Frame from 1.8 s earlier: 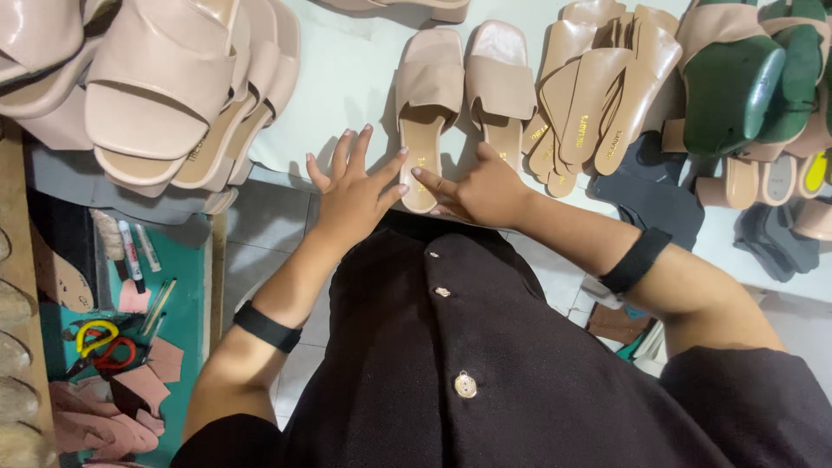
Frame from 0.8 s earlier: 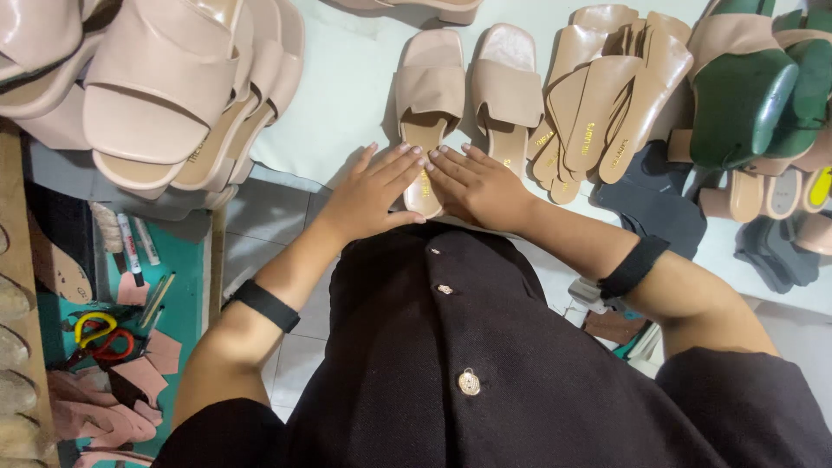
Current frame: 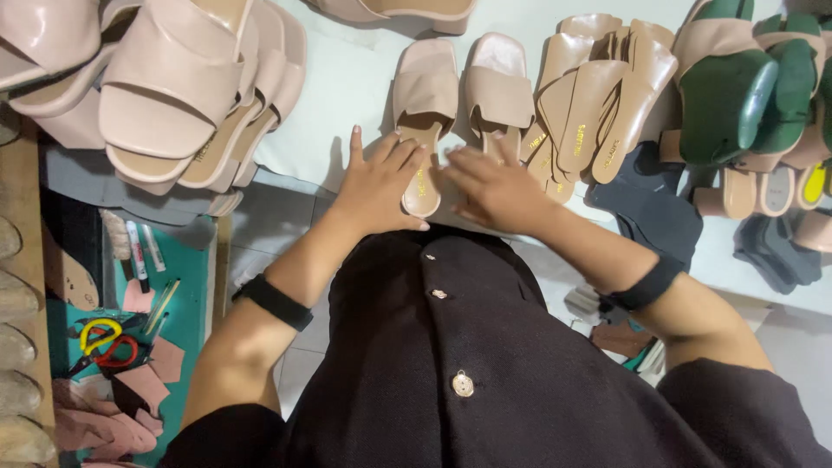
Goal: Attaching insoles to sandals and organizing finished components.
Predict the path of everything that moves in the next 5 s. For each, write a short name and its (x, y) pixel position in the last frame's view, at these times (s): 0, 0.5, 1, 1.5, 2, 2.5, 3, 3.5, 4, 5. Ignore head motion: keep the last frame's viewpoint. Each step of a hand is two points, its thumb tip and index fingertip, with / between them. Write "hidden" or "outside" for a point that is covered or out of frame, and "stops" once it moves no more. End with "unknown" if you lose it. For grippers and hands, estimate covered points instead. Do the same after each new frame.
pink sandal with tan insole: (424, 124) (453, 106) (453, 106) (453, 106) (453, 106) (453, 106) (436, 102) (425, 85) (413, 37) (463, 158)
pink sandal with tan insole: (498, 101) (514, 110) (534, 105) (534, 105) (534, 105) (534, 105) (515, 121) (512, 128) (516, 103) (487, 61)
left hand: (421, 231)/(418, 147) (483, 219)/(499, 171) (466, 185)/(456, 139) (456, 179)/(434, 129) (449, 166)/(440, 128) (435, 165)/(391, 93) (445, 179)/(399, 88) (410, 171)/(349, 80) (395, 143)/(332, 46) (431, 134)/(422, 69)
right hand: (455, 212)/(443, 164) (502, 217)/(500, 181) (478, 196)/(498, 145) (466, 191)/(498, 134) (463, 193)/(497, 134) (522, 167)/(524, 107) (490, 128)/(496, 67) (511, 138)/(514, 54) (508, 116)/(538, 25) (515, 130)/(536, 23)

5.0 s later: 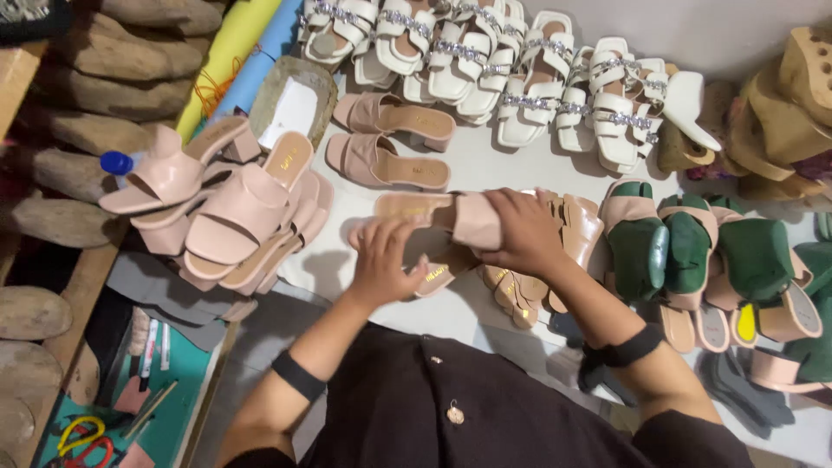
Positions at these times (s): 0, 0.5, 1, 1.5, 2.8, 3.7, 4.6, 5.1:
pink sandal with tan insole: (432, 270) (457, 249) (427, 240) (424, 237) (422, 216) (389, 162) (395, 155) (396, 158)
pink sandal with tan insole: (449, 217) (443, 137) (401, 106) (409, 113) stops
left hand: (421, 261)/(414, 219) (427, 288)/(421, 255) (375, 275)/(389, 244) (380, 274)/(388, 242) (374, 236)/(392, 200) (386, 195)/(370, 162) (418, 202)/(417, 195) (408, 192)/(404, 195)
right hand: (484, 258)/(488, 192) (472, 191)/(492, 130) (428, 152)/(441, 94) (440, 158)/(446, 99) (472, 251)/(456, 193) (419, 207)/(413, 166) (421, 191)/(422, 155) (425, 197)/(423, 166)

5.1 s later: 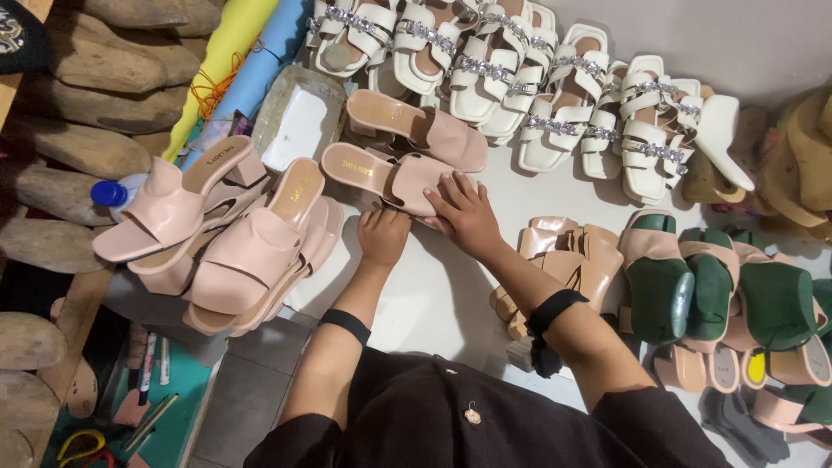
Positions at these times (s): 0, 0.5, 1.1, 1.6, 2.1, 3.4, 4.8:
pink sandal with tan insole: (397, 178) (404, 179) (405, 179) (413, 186) stops
left hand: (408, 213)/(404, 216) (401, 210)/(383, 185) (393, 207)/(386, 173) (396, 206)/(384, 169) (433, 230)/(427, 187) (712, 395)/(741, 370) (790, 398)/(811, 381)
right hand: (428, 221)/(427, 189) (431, 225)/(433, 193) (430, 218)/(428, 184) (438, 234)/(448, 191) (482, 249)/(484, 216) (756, 414)/(794, 409) (752, 403)/(788, 403)

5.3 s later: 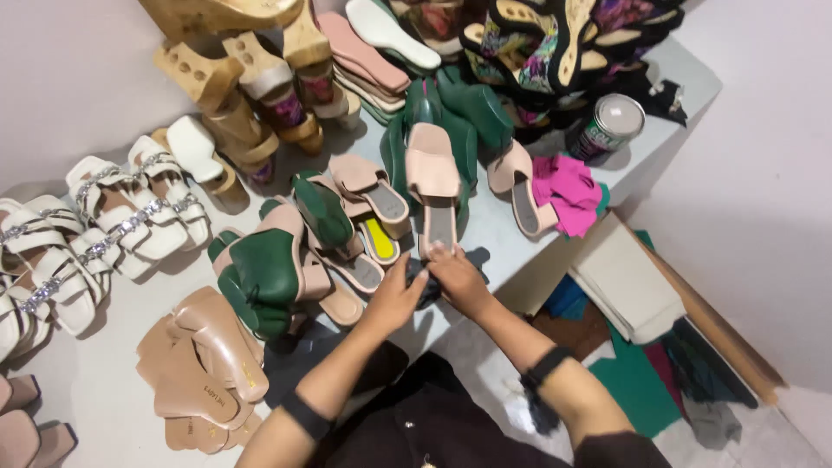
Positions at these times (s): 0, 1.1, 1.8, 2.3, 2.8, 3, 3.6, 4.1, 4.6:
pink sandal with grey footbed: (520, 189) (510, 214) (514, 220) stops
green plastic shoe last: (322, 211) (322, 211) (325, 220) (334, 220) (326, 222) (314, 222) (320, 219) (325, 232) (333, 254)
pink sandal with grey footbed: hidden hidden (312, 193) (305, 190) (297, 193) (280, 192) (287, 200) (288, 205) (277, 215)
pink sandal on green last: (270, 260) (270, 260) (270, 260) (270, 260) (266, 253) (272, 257) (286, 251) (276, 247) (243, 278)
left hand: (423, 275)/(406, 254) (423, 270)/(413, 256) (352, 241)/(308, 226) (363, 268)/(327, 237) (287, 287)/(228, 263) (286, 268)/(240, 268) (314, 245)/(282, 259) (331, 268)/(275, 264) (334, 325)/(245, 298)
right hand: (443, 284)/(434, 267) (528, 224)/(534, 220) (350, 283)/(344, 226) (355, 270)/(362, 225) (338, 265)/(343, 220) (316, 253)/(331, 198) (324, 247)/(333, 203) (340, 269)/(341, 227) (345, 304)/(356, 252)

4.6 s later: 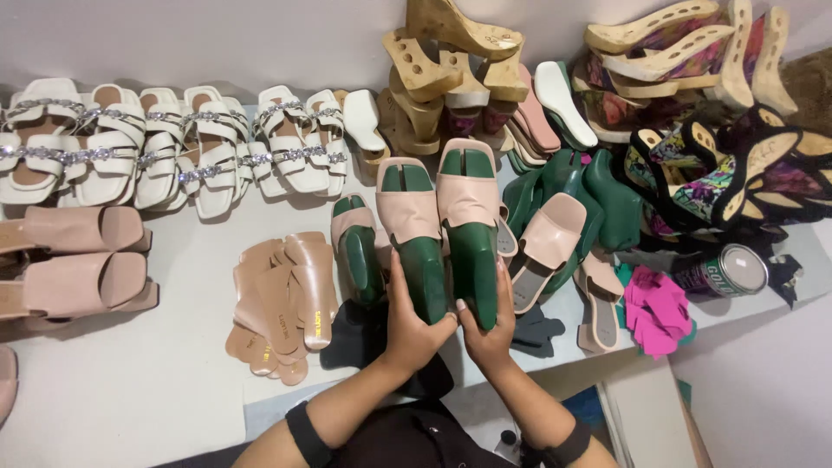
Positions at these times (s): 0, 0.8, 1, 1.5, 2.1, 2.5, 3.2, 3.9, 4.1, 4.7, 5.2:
green plastic shoe last: (472, 254) (505, 290) (511, 292) (504, 275) (478, 280) (475, 274) (495, 277) (464, 256) (459, 271) (420, 346) (293, 393)
pink sandal with grey footbed: (467, 202) (477, 254) (486, 255) (471, 241) (452, 249) (448, 242) (474, 246) (454, 219) (441, 233) (365, 319) (249, 387)
pink sandal on green last: (413, 237) (428, 277) (454, 287) (465, 300) (439, 315) stops
pink sandal with grey footbed: (424, 248) (424, 248) (424, 248) (424, 248) (424, 248) (424, 248) (425, 234) (432, 150) (391, 189) (252, 388) (143, 453)
left hand: (452, 313)/(395, 252) (450, 325)/(394, 268) (474, 330)/(427, 276) (490, 346)/(451, 285) (454, 336)/(437, 293) (380, 278)/(340, 240) (418, 253)/(419, 249) (420, 163)/(420, 156) (387, 184)/(382, 177) (246, 361)/(244, 363) (131, 411)/(135, 415)
right hand: (463, 300)/(500, 263) (517, 326)/(524, 297) (524, 327)/(537, 295) (522, 311)/(542, 278) (490, 317)/(510, 286) (491, 316)/(511, 288) (511, 319)/(534, 293) (469, 286)/(492, 264) (463, 296)/(484, 272) (461, 360)/(474, 326) (337, 391)/(343, 356)

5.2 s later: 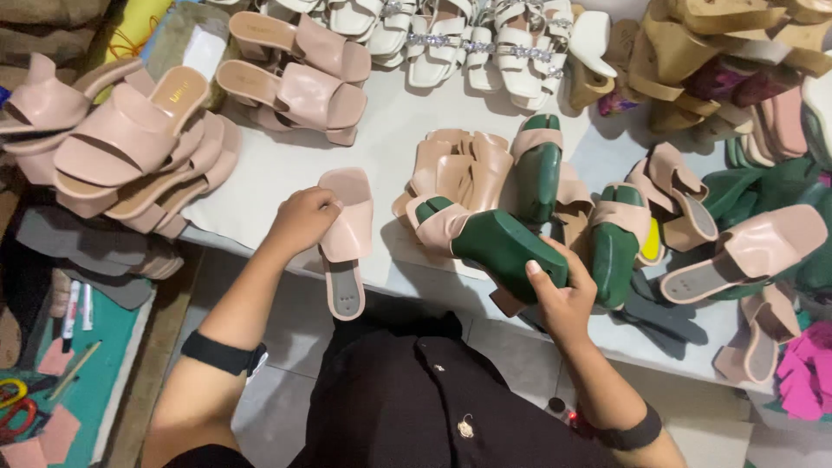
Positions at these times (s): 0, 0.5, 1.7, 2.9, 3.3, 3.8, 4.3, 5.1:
green plastic shoe last: (501, 247) (407, 215) (357, 192) (519, 290) (755, 363) (777, 248) (774, 222) (774, 222)
pink sandal with grey footbed: (446, 230) (361, 183) (337, 169) (343, 183) stops
pink sandal with grey footbed: (345, 241) (330, 219) (284, 189) stops
left hand: (338, 207)/(334, 213) (329, 181)/(331, 186) (341, 207)/(372, 166) (363, 264)/(398, 225) (537, 284)/(571, 225) (636, 287)/(656, 240) (582, 268)/(578, 222) (310, 228)/(286, 191)
right hand: (532, 266)/(543, 242) (406, 231)/(426, 215) (344, 215)/(373, 185) (548, 337)/(576, 325) (800, 437)/outside (756, 263)/(790, 260) (759, 322)/(798, 311) (482, 279)/(486, 257)

